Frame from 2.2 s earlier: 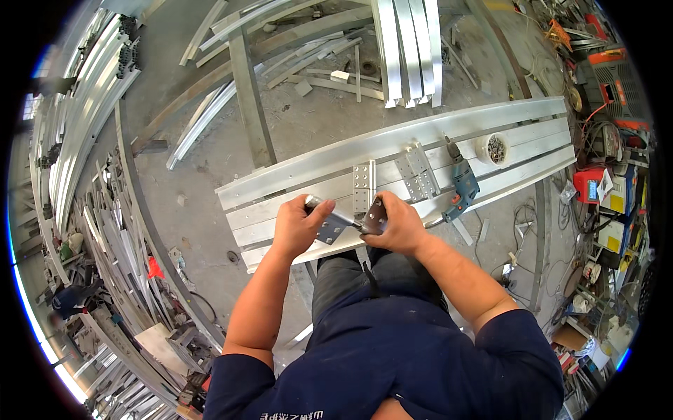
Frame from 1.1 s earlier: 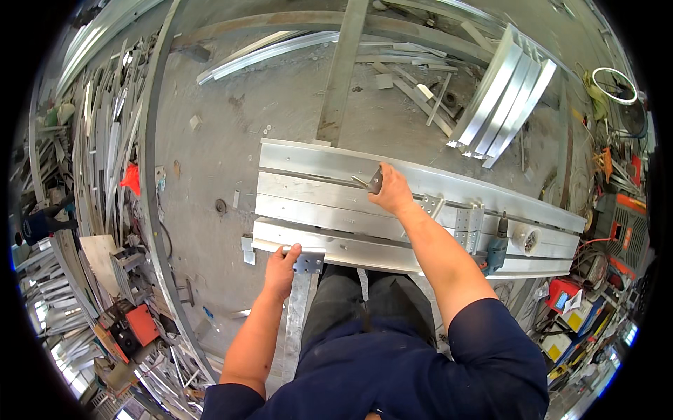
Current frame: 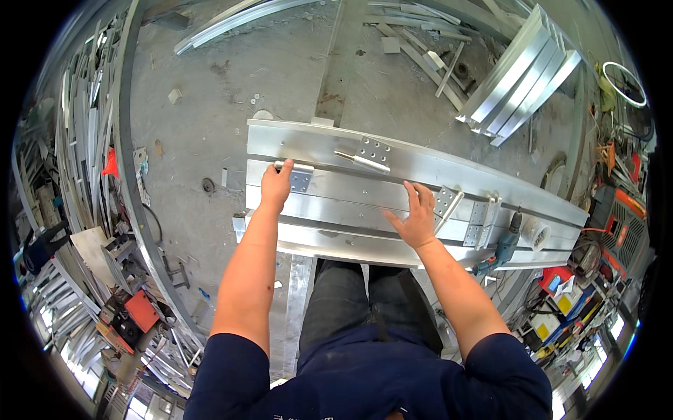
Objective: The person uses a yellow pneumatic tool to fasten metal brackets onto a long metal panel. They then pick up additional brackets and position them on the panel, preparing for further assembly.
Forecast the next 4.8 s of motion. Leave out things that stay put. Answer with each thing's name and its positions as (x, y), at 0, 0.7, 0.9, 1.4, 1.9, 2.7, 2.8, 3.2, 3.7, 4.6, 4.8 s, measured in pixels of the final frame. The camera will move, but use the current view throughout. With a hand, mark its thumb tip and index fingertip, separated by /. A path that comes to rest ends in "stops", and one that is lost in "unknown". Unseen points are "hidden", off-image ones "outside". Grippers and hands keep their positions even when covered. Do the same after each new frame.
steel hinge leaf with pin: (448, 199) (441, 200) (438, 198) (409, 224) (403, 271) (434, 329) (441, 330) (451, 340) (446, 332) (529, 322) (538, 333)
steel hinge leaf with sleeve: (439, 218) (425, 225) (421, 223) (409, 256) (414, 278) (431, 312) (433, 310) (448, 332) (466, 362) (525, 335) (534, 330)
left hand: (290, 160)/(287, 171) (294, 174)/(268, 173) (323, 188)/(297, 179) (410, 231)/(400, 204) (398, 255)/(391, 251) (429, 310)/(415, 302) (437, 310)/(423, 303) (450, 317)/(435, 308) (445, 304)/(446, 304) (518, 309)/(516, 300) (537, 313)/(529, 307)
right hand: (389, 213)/(408, 184) (427, 223)/(442, 222) (427, 224)/(436, 221) (414, 252)/(416, 238) (416, 276)/(414, 260) (436, 313)/(434, 297) (438, 311)/(438, 296) (452, 329)/(454, 311) (472, 354)/(480, 337) (534, 323)/(531, 314) (542, 321)/(536, 311)

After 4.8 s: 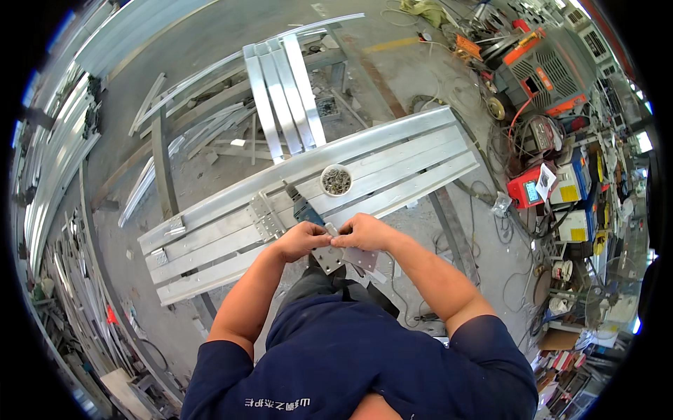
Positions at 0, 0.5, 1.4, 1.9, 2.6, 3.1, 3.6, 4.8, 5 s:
steel hinge leaf with pin: (327, 255) (417, 150) (413, 121) stops
steel hinge leaf with sleeve: (360, 258) (422, 179) (415, 141) (405, 154) (408, 153) (403, 160) (406, 156) stops
left hand: (330, 239)/(327, 242) (314, 178)/(325, 191) (337, 262)/(334, 270) (352, 271)/(349, 279) (363, 285)/(359, 291) (366, 289)/(362, 296) (330, 283)/(324, 291) (290, 359)/(293, 362) (281, 345)/(280, 348)
right hand: (337, 241)/(342, 238) (420, 163)/(416, 169) (413, 132)/(414, 143) (405, 160)/(405, 154) (403, 149)/(409, 153) (409, 154)/(406, 161) (408, 155)/(411, 155) (277, 228)/(285, 224) (271, 229)/(276, 225)

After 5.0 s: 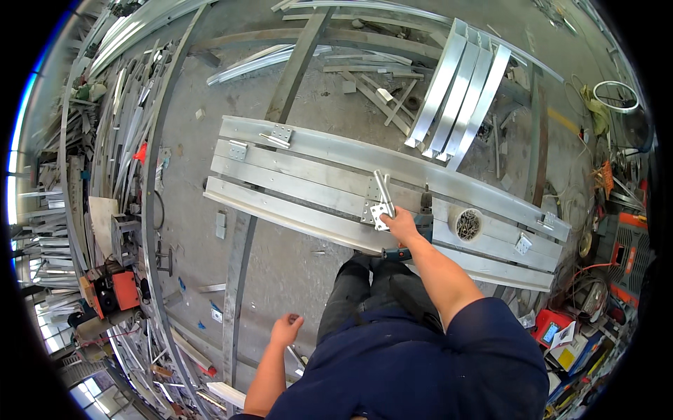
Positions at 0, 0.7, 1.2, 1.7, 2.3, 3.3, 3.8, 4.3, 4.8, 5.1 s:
steel hinge leaf with sleeve: (381, 215) (278, 238) (219, 232) (192, 209) (209, 183) (198, 187) (149, 199) (167, 211) (195, 246) (198, 242)
steel hinge leaf with pin: (382, 189) (247, 221) (202, 221) (219, 231) (219, 220) (233, 226) (225, 242) (265, 210) (266, 181) (268, 189)
left hand: (301, 319)/(295, 318) (252, 229)/(254, 218) (210, 221)/(214, 217) (222, 230)/(238, 219) (215, 187)/(230, 186) (205, 193)/(219, 188) (163, 209)/(164, 200) (166, 216)/(171, 213) (199, 249)/(203, 250) (201, 248)/(206, 250)
right hand: (381, 217)/(386, 215) (291, 252)/(296, 246) (239, 244)/(242, 236) (216, 213)/(227, 195) (219, 227)/(222, 192) (241, 216)/(230, 222) (225, 237)/(224, 234) (268, 212)/(270, 205) (272, 181)/(272, 174) (273, 186)/(272, 179)

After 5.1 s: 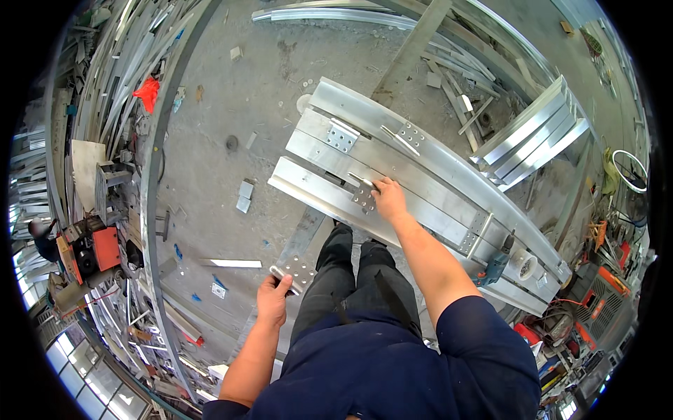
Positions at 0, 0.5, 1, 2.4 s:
steel hinge leaf with sleeve: (293, 273) (295, 268) (299, 266) (332, 158)
steel hinge leaf with pin: (365, 193) (359, 205) (355, 209) (357, 211)
left hand: (289, 275)/(290, 273) (292, 269)/(292, 268) (295, 266)/(295, 266) (323, 162)/(324, 169)
right hand: (375, 192)/(373, 182) (368, 203)/(367, 194) (363, 210)/(364, 200) (409, 259)/(417, 251)

